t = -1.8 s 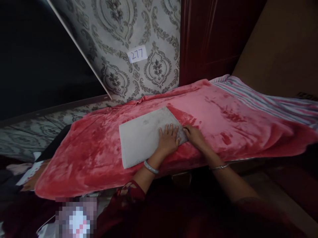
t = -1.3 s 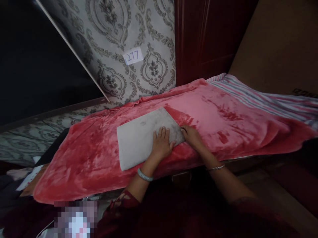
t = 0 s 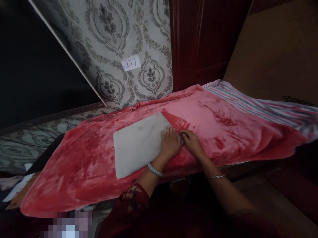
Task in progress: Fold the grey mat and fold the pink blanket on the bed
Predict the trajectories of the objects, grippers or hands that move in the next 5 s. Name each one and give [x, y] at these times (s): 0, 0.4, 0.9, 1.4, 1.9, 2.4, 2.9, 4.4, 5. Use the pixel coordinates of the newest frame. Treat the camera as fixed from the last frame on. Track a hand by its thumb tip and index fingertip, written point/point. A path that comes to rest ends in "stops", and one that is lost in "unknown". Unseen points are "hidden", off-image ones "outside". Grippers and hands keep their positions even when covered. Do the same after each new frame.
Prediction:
folded grey mat: [144, 143] [144, 143] [144, 143] [144, 143] [144, 143] [144, 144] [142, 144] [150, 151] [147, 146]
left hand: [180, 138]/[174, 129] [177, 140]/[169, 131] [133, 156]/[124, 149] [153, 134]/[151, 126] [141, 135]/[136, 129] [123, 139]/[118, 135] [119, 145]/[119, 143] [126, 140]/[123, 133] [140, 124]/[140, 125]
right hand: [183, 135]/[178, 133] [182, 137]/[177, 135] [183, 136]/[178, 134] [158, 128]/[154, 121] [158, 131]/[155, 125] [158, 131]/[156, 124] [171, 138]/[168, 132] [163, 156]/[161, 153] [162, 154]/[161, 146]

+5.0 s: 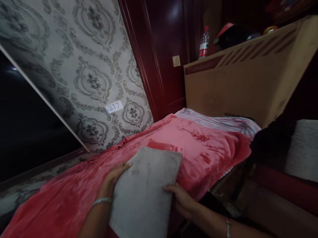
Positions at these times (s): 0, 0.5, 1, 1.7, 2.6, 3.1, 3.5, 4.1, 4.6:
folded grey mat: [147, 186] [155, 177] [155, 178] outside outside outside outside stops
right hand: [165, 190]/[161, 181] [172, 165]/[170, 166] [176, 167]/[172, 156] unknown

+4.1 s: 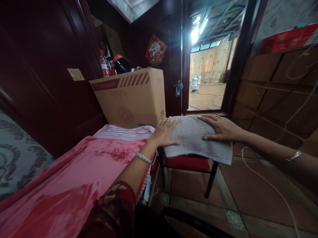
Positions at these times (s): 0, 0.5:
left hand: [179, 145]/[177, 121] [173, 144]/[174, 120]

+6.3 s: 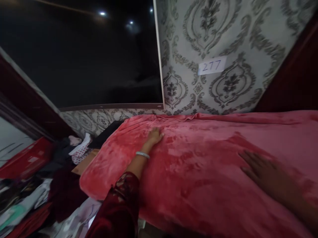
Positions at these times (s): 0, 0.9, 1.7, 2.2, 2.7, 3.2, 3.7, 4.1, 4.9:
left hand: [162, 134]/[159, 129] [169, 132]/[170, 128] [154, 119]/[154, 117] [155, 119]/[154, 117] [185, 123]/[185, 120] [190, 127]/[190, 120] [175, 118]/[170, 117] [192, 120]/[188, 119] [232, 133]/[229, 125]

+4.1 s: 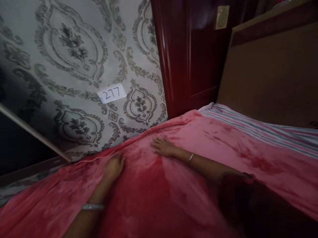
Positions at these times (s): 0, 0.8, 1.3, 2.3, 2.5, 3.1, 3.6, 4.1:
left hand: [123, 158]/[122, 157] [163, 154]/[159, 145] [163, 151]/[160, 144] outside/[115, 222] outside outside outside outside
right hand: [153, 151]/[151, 144] [204, 122]/[202, 118] [267, 137]/[266, 137] [261, 174]/[248, 159] [260, 183]/[247, 166] [249, 181]/[242, 168] outside/[126, 216] unknown

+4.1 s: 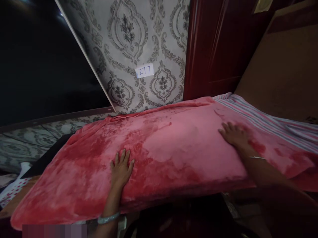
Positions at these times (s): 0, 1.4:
left hand: [131, 160]/[128, 151] [113, 149]/[111, 144]

